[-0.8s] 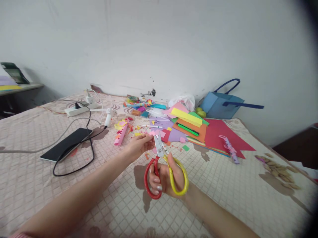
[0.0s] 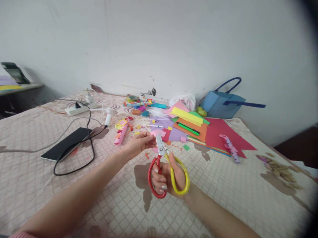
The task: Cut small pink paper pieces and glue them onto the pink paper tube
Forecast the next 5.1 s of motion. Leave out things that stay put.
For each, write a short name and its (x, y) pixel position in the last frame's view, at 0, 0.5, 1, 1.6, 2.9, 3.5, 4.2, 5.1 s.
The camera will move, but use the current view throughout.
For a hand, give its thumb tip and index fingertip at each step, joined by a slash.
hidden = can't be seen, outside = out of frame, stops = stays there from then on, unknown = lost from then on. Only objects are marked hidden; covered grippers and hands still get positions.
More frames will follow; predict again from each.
scissors with red and yellow handles: (164, 163) (165, 164) (165, 164) (165, 165) (193, 149) stops
small pink paper piece: (155, 136) (155, 136) (154, 135) (154, 135) (163, 152) (162, 150) (168, 145) (165, 147)
left hand: (154, 137)/(153, 138) (154, 137)/(152, 138) (154, 137)/(151, 138) (154, 138)/(151, 139) (163, 154)/(159, 156) (162, 150)/(158, 153) (162, 146)/(161, 147) (164, 152)/(161, 146)
right hand: (171, 152)/(159, 172) (170, 152)/(160, 172) (172, 153)/(161, 173) (173, 153)/(162, 174) (162, 152)/(164, 155) (181, 140)/(179, 141) (171, 145)/(174, 141) (169, 150)/(166, 148)

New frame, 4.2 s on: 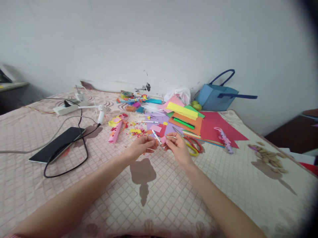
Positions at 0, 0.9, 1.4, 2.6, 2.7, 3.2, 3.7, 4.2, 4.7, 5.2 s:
left hand: (157, 141)/(156, 143) (159, 147)/(156, 142) (161, 146)/(158, 145) (159, 143)/(156, 141) (159, 143)/(156, 141) (161, 145)/(158, 146) (161, 144)/(158, 148) (161, 144)/(158, 149) (162, 147)/(159, 151) (158, 141)/(158, 148)
right hand: (166, 139)/(169, 136) (164, 145)/(161, 143) (163, 145)/(161, 143) (164, 141)/(161, 144) (162, 143)/(160, 146) (161, 145)/(161, 148) (161, 144)/(161, 149) (160, 144)/(162, 150) (161, 144)/(163, 150) (161, 143)/(161, 147)

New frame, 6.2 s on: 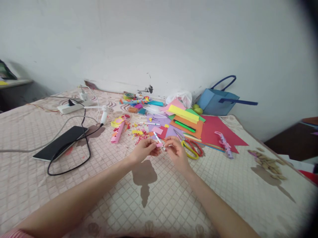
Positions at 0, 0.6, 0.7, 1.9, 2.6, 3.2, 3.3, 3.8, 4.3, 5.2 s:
scissors with red and yellow handles: (188, 145) (188, 145) (188, 145) (188, 145) (188, 145) (187, 144) (191, 142) (190, 136) (183, 142) (160, 151)
small pink paper piece: (159, 145) (161, 148) (160, 148) (162, 148) (158, 146) (157, 143) (157, 143) (168, 142) (162, 137) (155, 129)
left hand: (160, 143)/(158, 148) (161, 144)/(159, 150) (161, 143)/(161, 150) (164, 151)/(160, 154) (162, 147)/(157, 151) (160, 144)/(157, 148) (160, 143)/(157, 147) (169, 143)/(166, 146) (163, 137)/(161, 140) (156, 128)/(157, 133)
right hand: (167, 148)/(165, 147) (163, 147)/(163, 149) (163, 147)/(164, 151) (163, 148)/(166, 153) (180, 143)/(184, 143) (186, 147)/(194, 147) (188, 142)/(193, 144) (169, 140)/(172, 142) (171, 140)/(167, 148) (156, 151)/(158, 159)

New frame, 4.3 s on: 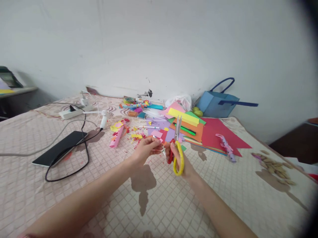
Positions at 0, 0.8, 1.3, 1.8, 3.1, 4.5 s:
scissors with red and yellow handles: (177, 145) (157, 155) (157, 155) (156, 155) (157, 155) (162, 151)
small pink paper piece: (160, 141) (153, 133) stops
left hand: (161, 141)/(160, 144) (154, 132)/(155, 136) stops
right hand: (170, 144)/(166, 152) (155, 156)/(157, 164) (154, 156)/(158, 164) (153, 157)/(157, 164) (154, 157)/(159, 164) (159, 152)/(162, 161)

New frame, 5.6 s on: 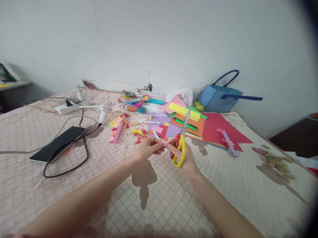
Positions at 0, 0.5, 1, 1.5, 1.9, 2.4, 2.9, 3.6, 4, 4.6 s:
scissors with red and yellow handles: (182, 139) (181, 140) (181, 139) (176, 143) (163, 151) stops
small pink paper piece: (165, 143) (166, 142) (165, 143) (158, 136) (152, 128) stops
left hand: (166, 144)/(163, 147) (166, 144)/(169, 141) (165, 147)/(164, 149) (160, 135)/(158, 138) (153, 127)/(152, 131) (153, 127)/(152, 131) (152, 127)/(152, 131) (153, 126)/(152, 130) stops
right hand: (168, 144)/(170, 144) (168, 144)/(170, 145) (167, 144)/(169, 145) (170, 142)/(166, 151) (156, 153)/(161, 161) stops

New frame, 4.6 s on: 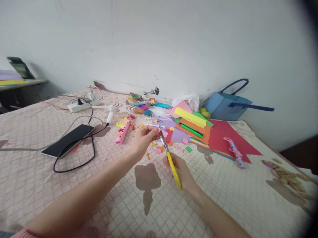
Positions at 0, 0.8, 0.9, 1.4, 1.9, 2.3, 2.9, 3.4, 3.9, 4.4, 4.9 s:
scissors with red and yellow handles: (169, 155) (182, 147) (181, 147) (190, 145) (189, 145) (189, 146) (188, 146) (188, 145) (172, 154) stops
small pink paper piece: (158, 131) (169, 154) (169, 155) (172, 149) (172, 150) (172, 149) (172, 150) (171, 148) (159, 133) stops
left hand: (160, 129)/(158, 133) (171, 156)/(167, 158) (172, 157)/(168, 159) (173, 151)/(169, 153) (172, 150)/(169, 152) (173, 151)/(170, 153) (173, 150)/(170, 152) (171, 147)/(168, 149) (162, 131)/(160, 135) stops
right hand: (162, 158)/(168, 166) (169, 156)/(172, 154) (169, 156)/(173, 155) (175, 150)/(177, 151) (174, 150)/(177, 150) (174, 150)/(176, 151) (174, 150)/(175, 151) (174, 149)/(175, 154) (165, 157)/(169, 163) stops

